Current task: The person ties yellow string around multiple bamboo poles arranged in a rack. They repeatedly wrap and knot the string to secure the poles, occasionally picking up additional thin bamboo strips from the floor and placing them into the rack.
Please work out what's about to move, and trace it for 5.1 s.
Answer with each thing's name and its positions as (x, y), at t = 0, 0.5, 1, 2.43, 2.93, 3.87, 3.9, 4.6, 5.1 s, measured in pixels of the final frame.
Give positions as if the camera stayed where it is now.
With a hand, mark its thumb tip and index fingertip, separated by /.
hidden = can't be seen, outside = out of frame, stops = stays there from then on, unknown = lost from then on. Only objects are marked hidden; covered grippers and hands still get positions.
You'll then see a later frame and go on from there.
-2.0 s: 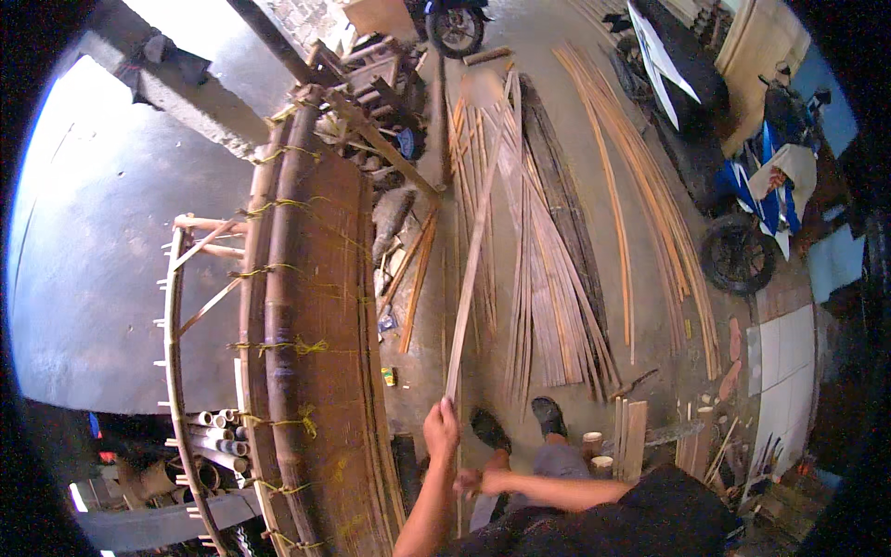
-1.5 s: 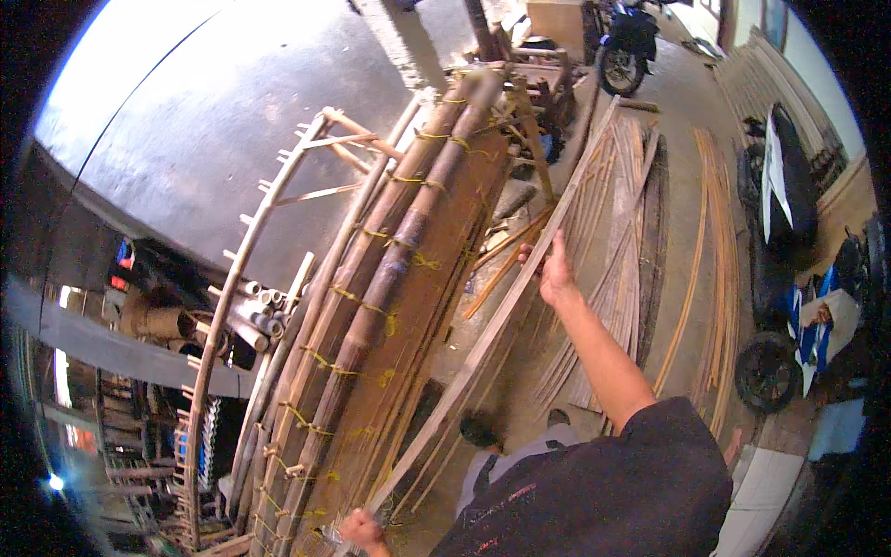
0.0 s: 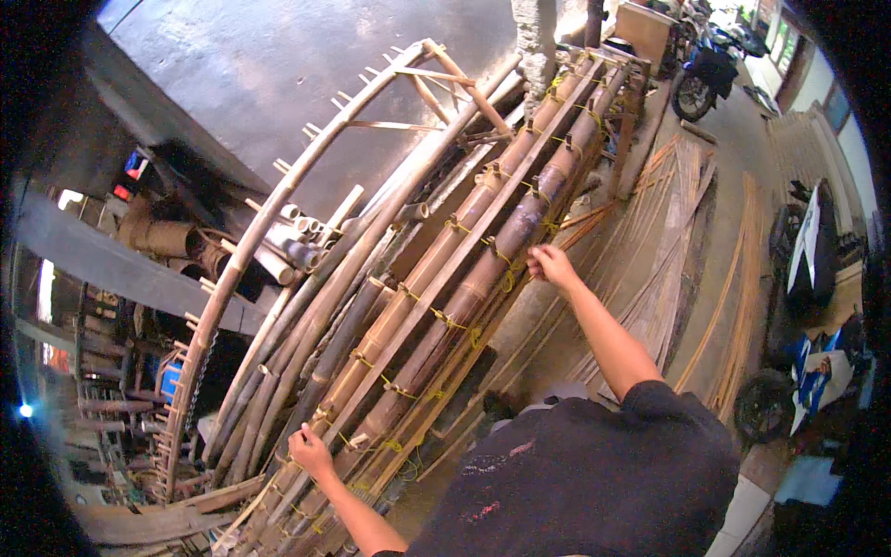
long flat pale bamboo strip: (443, 278) (443, 278) (523, 164) (541, 157) (534, 162) (440, 239) (436, 245) (421, 251) (410, 256)
left hand: (303, 426)/(306, 434) (444, 237)/(434, 230) (586, 117)/(568, 107) (581, 99)/(574, 100) (592, 88)/(583, 83) (637, 287)/(639, 289) (640, 286)/(642, 288) (627, 292)/(627, 292) (627, 285)/(627, 288)
right hand: (533, 252)/(529, 256) (613, 304)/(609, 310) (646, 231)/(640, 236) (609, 82)/(604, 80) (591, 83)/(587, 82) (586, 79)/(578, 74) (585, 78)/(577, 73) (579, 73)/(574, 70) (570, 71)/(569, 71)

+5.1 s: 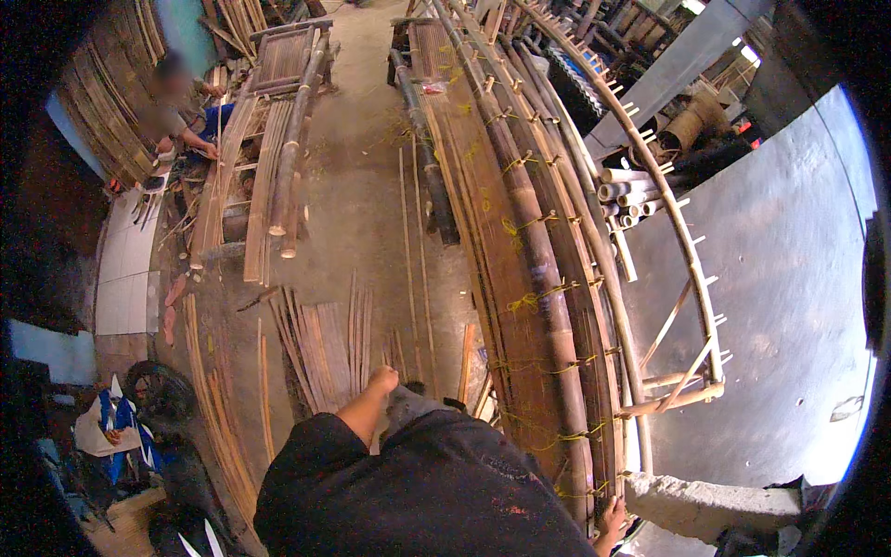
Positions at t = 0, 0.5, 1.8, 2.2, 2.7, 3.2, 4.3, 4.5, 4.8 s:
long flat pale bamboo strip: (568, 244) (570, 241) (571, 245) (584, 292) (577, 333) (587, 348) (523, 348) (492, 327) (447, 312)
left hand: (398, 374)/(394, 376) (395, 373)/(392, 375) (385, 385)/(383, 387) (388, 382)/(386, 383) (381, 386)/(380, 390) (400, 418)/(397, 421) (427, 423)/(429, 422) (446, 365)/(461, 362) (458, 323)/(466, 329)
right hand: (615, 500)/(614, 502) (615, 500)/(614, 504) (624, 499)/(623, 502) (615, 500)/(630, 495) (605, 501)/(609, 497) (602, 503)/(606, 497) (540, 501)/(537, 506) (532, 492)/(529, 497) (518, 490)/(519, 495)

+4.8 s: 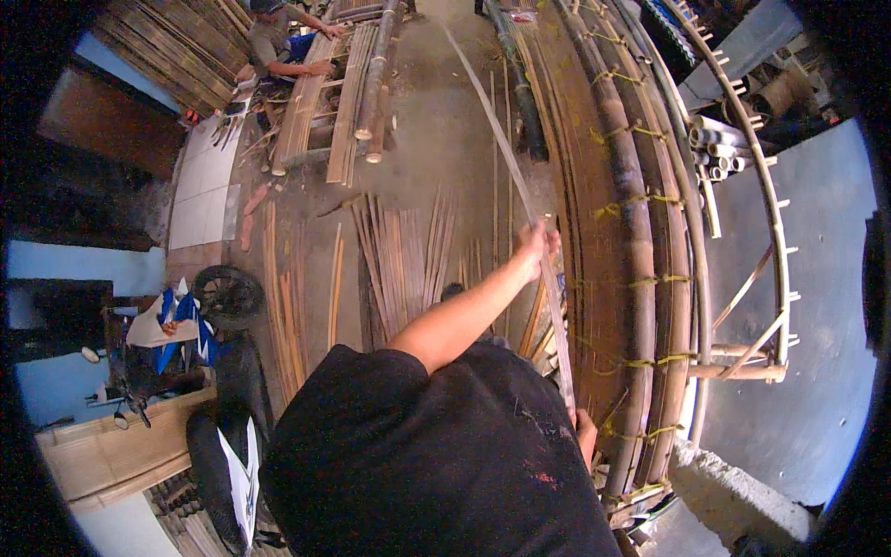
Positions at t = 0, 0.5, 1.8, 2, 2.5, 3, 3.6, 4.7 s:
long flat pale bamboo strip: (526, 202) (524, 179) (500, 62) (504, 65) (515, 77) (523, 112) (508, 145) (473, 287)
left hand: (537, 219)/(545, 227) (558, 265)/(564, 270) (483, 54)/(490, 52) (491, 57)/(497, 56) (504, 64)/(507, 73) (518, 80)/(515, 90) (520, 47)/(532, 60) (470, 207)/(468, 206)
right hand: (571, 410)/(571, 419) (555, 226)/(576, 220) (529, 129)/(536, 139) (545, 146)/(569, 156) (478, 63)/(486, 77) (499, 43)/(502, 59) (516, 87)/(513, 104) (463, 195)/(468, 201)

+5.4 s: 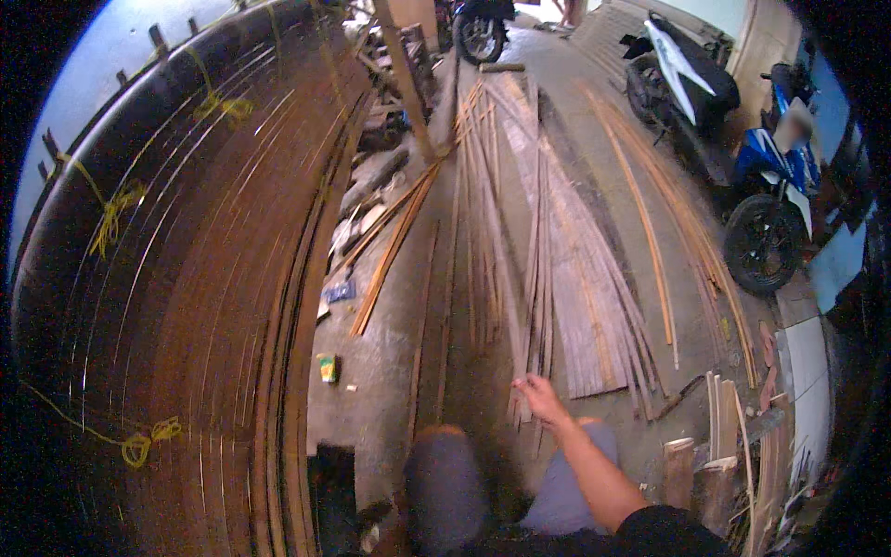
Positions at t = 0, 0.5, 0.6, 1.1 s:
left hand: (409, 457)/(410, 457) (418, 460)/(413, 456) (416, 450)/(408, 443) (400, 379)/(383, 362)
right hand: (519, 382)/(515, 384) (538, 392)/(535, 395) (534, 394)/(531, 397) (531, 389)/(525, 394)

